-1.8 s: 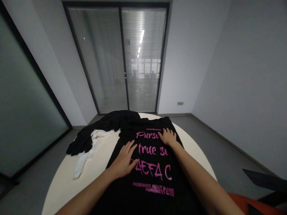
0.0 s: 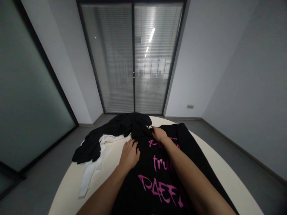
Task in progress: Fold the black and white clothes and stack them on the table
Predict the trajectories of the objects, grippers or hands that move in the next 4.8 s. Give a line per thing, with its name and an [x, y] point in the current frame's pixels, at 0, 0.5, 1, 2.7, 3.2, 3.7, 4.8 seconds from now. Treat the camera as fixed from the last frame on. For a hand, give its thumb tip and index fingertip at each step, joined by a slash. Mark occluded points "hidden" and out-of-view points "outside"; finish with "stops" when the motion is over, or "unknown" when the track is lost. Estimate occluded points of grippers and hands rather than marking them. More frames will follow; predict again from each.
left hand: [137, 149]/[138, 142] [137, 149]/[138, 142] [137, 148]/[137, 141] [131, 146]/[133, 140] [134, 142]/[135, 140] [133, 141]/[134, 141] [133, 143]/[133, 141]
right hand: [153, 132]/[151, 127] [152, 128]/[153, 128] [153, 122]/[153, 120] [147, 130]/[151, 124] [153, 126]/[154, 122] [146, 144]/[144, 142] [158, 126]/[156, 125]

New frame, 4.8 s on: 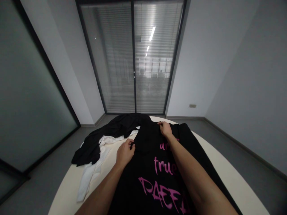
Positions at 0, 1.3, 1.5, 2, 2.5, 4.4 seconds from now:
black T-shirt with pink lettering: [158, 170] [165, 175] [167, 177] [178, 179] [182, 182] [182, 173]
left hand: [133, 145]/[133, 143] [149, 164]/[150, 153] [151, 172]/[153, 161] outside outside [178, 198]/[177, 172]
right hand: [160, 126]/[157, 125] [151, 131]/[152, 126] [156, 132]/[156, 124] [167, 140]/[166, 133] [175, 138]/[172, 132] unknown

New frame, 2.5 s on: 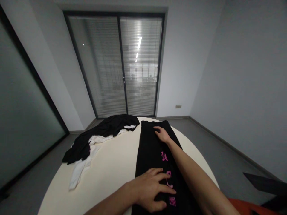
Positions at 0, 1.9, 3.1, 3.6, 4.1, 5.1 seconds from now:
black T-shirt with pink lettering: [158, 163] [158, 155] [164, 166] [163, 165] [163, 166] [163, 169]
left hand: [165, 210]/[177, 192] [154, 173]/[154, 156] unknown

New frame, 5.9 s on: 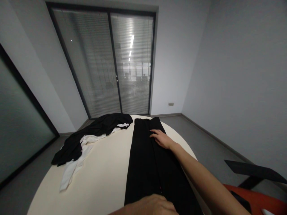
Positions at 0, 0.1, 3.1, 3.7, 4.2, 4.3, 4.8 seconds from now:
right hand: [157, 139]/[150, 138] [156, 139]/[152, 140] [158, 136]/[154, 132] [158, 134]/[153, 134] [152, 134]/[149, 134] [151, 133]/[149, 129] [161, 133]/[160, 130]

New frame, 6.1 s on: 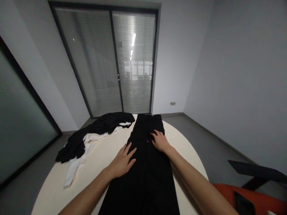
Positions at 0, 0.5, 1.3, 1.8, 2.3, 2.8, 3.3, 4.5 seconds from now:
black T-shirt with pink lettering: [146, 158] [145, 157] [146, 158] [146, 158] [145, 154] [145, 156] [145, 156] [144, 149]
left hand: [134, 160]/[136, 149] outside/[143, 202] outside outside [141, 179]/[142, 180] outside outside/[144, 212] [127, 160]/[135, 149]
right hand: [152, 140]/[151, 133] [150, 146]/[149, 138] [151, 147]/[150, 140] [145, 158]/[147, 157] [155, 203]/[141, 169] [160, 204]/[148, 188] [152, 189]/[148, 182] [141, 162]/[141, 150]

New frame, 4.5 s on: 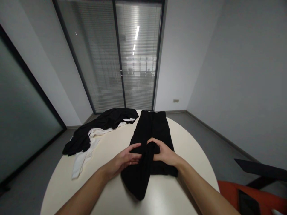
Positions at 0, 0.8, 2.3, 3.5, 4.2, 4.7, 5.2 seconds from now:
black T-shirt with pink lettering: [151, 145] [153, 139] [149, 159] [149, 157] [149, 151] [149, 150] [149, 165]
left hand: [134, 156]/[141, 144] [134, 141]/[134, 141] [124, 202]/[128, 191] [133, 139]/[135, 131] [131, 141]/[133, 135] [130, 142]/[133, 136] [137, 146]/[136, 144]
right hand: [148, 158]/[147, 146] [165, 126]/[161, 127] outside/[151, 206] [157, 139]/[156, 134] [149, 167]/[151, 158] [148, 182]/[143, 177] outside/[152, 214]

